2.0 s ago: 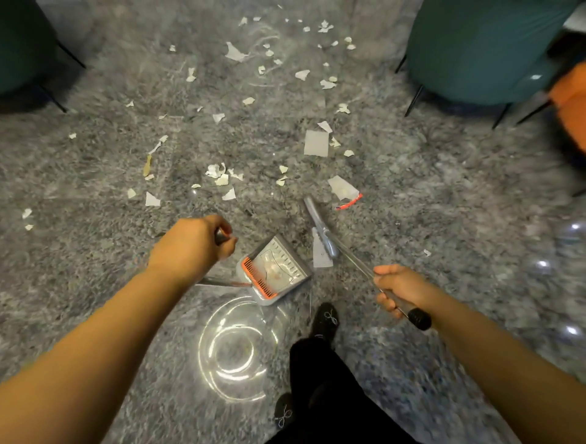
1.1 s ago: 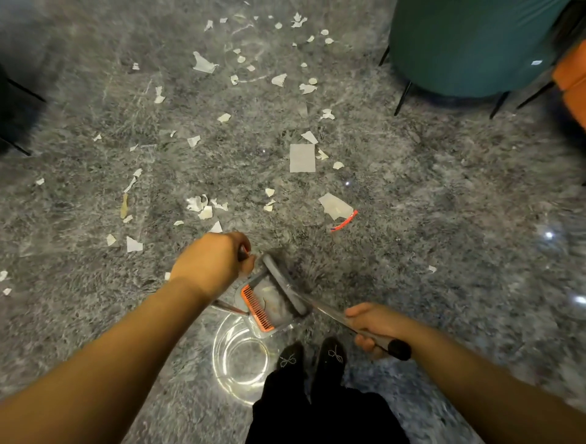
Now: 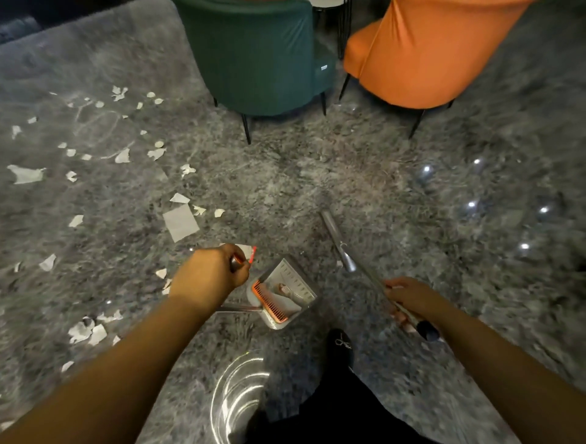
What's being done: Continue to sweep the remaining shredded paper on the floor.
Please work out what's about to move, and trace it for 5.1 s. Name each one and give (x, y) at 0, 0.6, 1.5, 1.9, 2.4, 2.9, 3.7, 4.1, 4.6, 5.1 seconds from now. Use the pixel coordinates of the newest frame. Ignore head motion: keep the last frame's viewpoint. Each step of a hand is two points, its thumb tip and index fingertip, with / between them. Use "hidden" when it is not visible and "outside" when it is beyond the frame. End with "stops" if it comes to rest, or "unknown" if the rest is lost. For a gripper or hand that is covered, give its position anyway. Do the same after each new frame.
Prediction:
gray dustpan with orange comb: (281, 293) (315, 245) (220, 281) (181, 280) (175, 243) (172, 254) (165, 268) (144, 207) (119, 161) (111, 156)
gray broom with metal handle: (359, 267) (370, 242) (277, 236) (250, 209) (241, 198) (232, 220) (213, 230) (191, 171) (167, 133) (161, 154)
red plastic strip: (253, 255) (253, 255) (253, 255) (253, 255) (253, 255) (250, 268) (220, 292) (201, 255) (191, 248) (191, 248)
square paper sheet: (180, 222) (180, 222) (180, 222) (180, 222) (180, 222) (180, 222) (180, 222) (180, 222) (180, 222) (183, 244)
large torn paper piece: (244, 251) (244, 251) (244, 251) (244, 251) (244, 251) (201, 225) (168, 249) (151, 179) (147, 147) (147, 147)
rectangular paper slip: (283, 301) (290, 283) (227, 306) hidden hidden hidden hidden hidden hidden hidden
left hand: (245, 265)/(240, 260) (285, 213)/(277, 211) (159, 271)/(154, 272) (131, 270)/(124, 270) (126, 234)/(120, 238) (122, 245)/(115, 250) (101, 271)/(92, 276) (81, 210)/(76, 215) (73, 156)/(68, 161) (61, 149)/(57, 154)
right hand: (385, 294)/(378, 290) (396, 263)/(386, 265) (308, 244)/(302, 240) (273, 211)/(272, 209) (274, 194)/(269, 199) (262, 220)/(263, 221) (247, 229)/(246, 227) (222, 170)/(223, 170) (191, 128)/(194, 129) (186, 147)/(187, 150)

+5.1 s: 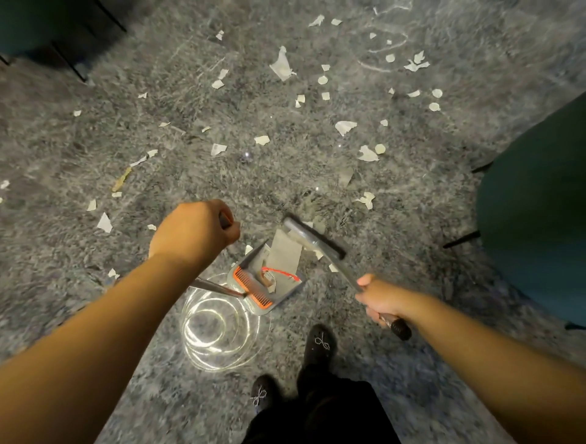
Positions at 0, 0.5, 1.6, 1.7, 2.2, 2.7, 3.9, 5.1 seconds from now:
gray dustpan with orange comb: (264, 279) (236, 302) (246, 334) (246, 332) (235, 334) (228, 336) (289, 268) (372, 168)
gray broom with metal handle: (333, 259) (285, 311) (356, 327) (346, 331) (268, 345) (255, 366) (380, 273) (407, 191)
red plastic strip: (281, 272) hidden (280, 298) (280, 298) hidden hidden (300, 257) (336, 229)
square paper sheet: (285, 252) hidden (273, 277) (272, 277) hidden hidden hidden hidden
large torn paper piece: (334, 233) (334, 233) (334, 233) (323, 293) hidden hidden hidden hidden
left hand: (238, 224)/(230, 225) (219, 241)/(213, 242) (228, 275)/(222, 271) (230, 273)/(224, 269) (235, 269)/(229, 264) (228, 271)/(224, 268) (262, 212)/(256, 208) (353, 114)/(345, 112)
right hand: (358, 295)/(357, 285) (322, 339)/(318, 327) (379, 370)/(375, 359) (365, 370)/(363, 372) (292, 384)/(291, 373) (285, 408)/(280, 392) (417, 314)/(410, 300) (445, 206)/(432, 205)

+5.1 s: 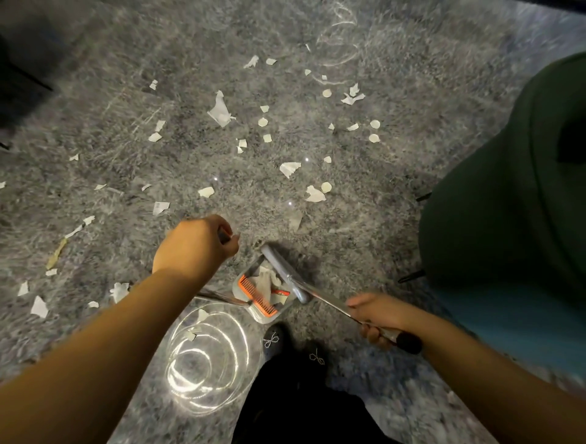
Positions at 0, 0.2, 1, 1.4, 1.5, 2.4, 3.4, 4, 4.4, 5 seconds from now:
gray dustpan with orange comb: (264, 291) (257, 274) (276, 154) (286, 125) (285, 121) (269, 140) (196, 177) (181, 188) (175, 198) (124, 329)
gray broom with metal handle: (316, 292) (314, 277) (364, 147) (357, 116) (353, 118) (309, 164) (264, 148) (234, 189) (220, 178) (169, 243)
red plastic strip: (281, 292) (272, 279) (285, 160) (295, 129) (295, 126) hidden hidden hidden hidden hidden
left hand: (236, 235)/(228, 233) (227, 225)/(219, 224) (245, 119)/(238, 118) (251, 98)/(246, 96) (252, 96)/(247, 96) (251, 100)/(244, 100) (140, 152)/(134, 154) (139, 152)/(133, 157) (107, 210)/(101, 213) (9, 424)/outside
right hand: (352, 311)/(342, 305) (348, 300)/(339, 293) (388, 165)/(382, 164) (379, 128)/(376, 131) (374, 129)/(372, 133) (340, 170)/(333, 174) (287, 150)/(286, 151) (263, 183)/(260, 187) (255, 172)/(248, 174) (196, 218)/(191, 221)

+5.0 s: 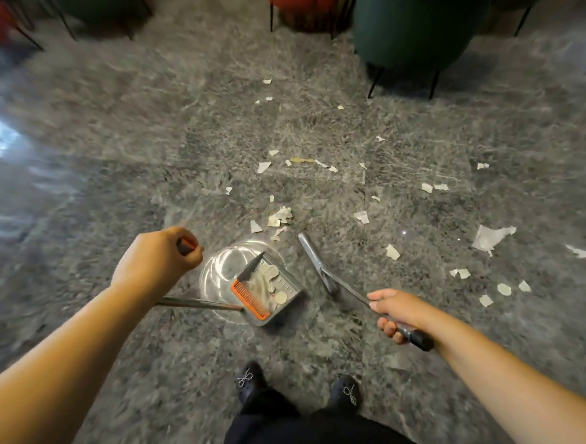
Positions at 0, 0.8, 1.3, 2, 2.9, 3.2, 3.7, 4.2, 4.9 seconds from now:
gray dustpan with orange comb: (266, 289) (156, 291) (130, 293) (154, 208) (168, 154) (155, 156) (132, 153) (100, 137) (125, 105)
gray broom with metal handle: (341, 282) (248, 287) (194, 294) (243, 198) (228, 174) (192, 180) (175, 163) (180, 135) (182, 119)
left hand: (200, 249)/(194, 246) (133, 239)/(129, 237) (111, 249)/(108, 247) (126, 172)/(124, 171) (158, 113)/(154, 113) (158, 116)/(153, 115) (116, 117)/(115, 117) (66, 104)/(61, 103) (103, 80)/(101, 80)
right hand: (372, 304)/(366, 294) (259, 308)/(257, 305) (218, 310)/(218, 304) (257, 212)/(262, 209) (233, 189)/(237, 190) (197, 192)/(203, 195) (185, 173)/(187, 174) (189, 143)/(192, 143) (190, 122)/(191, 129)

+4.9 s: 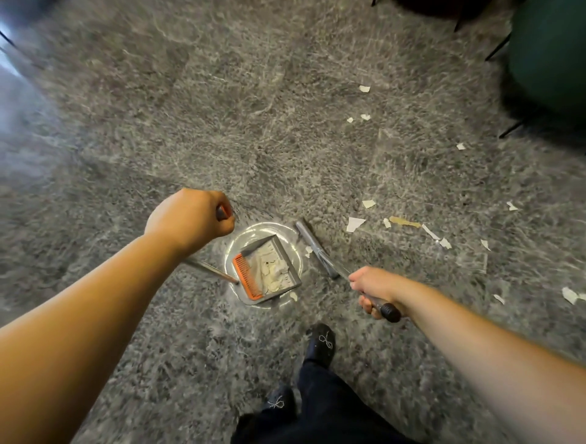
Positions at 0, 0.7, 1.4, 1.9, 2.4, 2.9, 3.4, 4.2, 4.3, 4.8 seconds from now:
gray dustpan with orange comb: (266, 270) (235, 283) (177, 315) (176, 312) (271, 239) (371, 182) (393, 167) (363, 169) (357, 172) (338, 176)
gray broom with metal handle: (333, 265) (297, 284) (269, 331) (235, 316) (351, 262) (468, 205) (512, 210) (385, 206) (374, 213) (383, 208)
yellow paper strip: (404, 222) (404, 222) (404, 222) (404, 222) (404, 222) (404, 222) (404, 222) (382, 210) (377, 208) (338, 188)
left hand: (230, 217)/(227, 215) (193, 221)/(189, 215) (170, 261)/(169, 254) (156, 251)/(156, 243) (242, 181)/(239, 175) (361, 130)/(356, 126) (374, 114)/(368, 110) (367, 112)/(362, 108) (366, 116)/(360, 112) (341, 113)/(337, 110)
right hand: (354, 286)/(346, 284) (323, 314)/(314, 306) (276, 365)/(273, 357) (253, 358)/(248, 349) (367, 299)/(361, 289) (484, 236)/(477, 230) (520, 233)/(511, 230) (401, 240)/(394, 236) (390, 245)/(383, 241) (397, 243)/(390, 239)

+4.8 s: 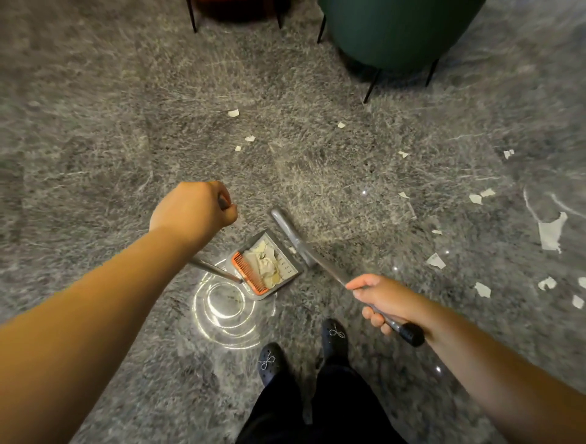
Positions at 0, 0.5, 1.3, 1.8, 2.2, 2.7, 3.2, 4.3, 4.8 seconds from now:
gray dustpan with orange comb: (266, 265) (245, 267) (230, 260) (205, 155) (181, 78) (151, 33) (155, 10) (152, 10) outside
gray broom with metal handle: (322, 263) (308, 255) (284, 253) (272, 155) (263, 88) (234, 41) (226, 24) (198, 33) (271, 18)
yellow paper strip: (273, 277) (252, 279) (239, 272) hidden hidden hidden hidden hidden hidden
left hand: (231, 205)/(226, 203) (222, 212)/(218, 207) (184, 209)/(176, 205) (149, 111)/(141, 110) (123, 34)/(116, 36) outside outside outside outside
right hand: (354, 290)/(346, 290) (328, 280)/(320, 279) (313, 287)/(306, 280) (299, 185)/(296, 177) (283, 104)/(283, 104) (249, 51)/(252, 58) (240, 30)/(242, 35) (217, 44)/(212, 44) (278, 32)/(277, 37)

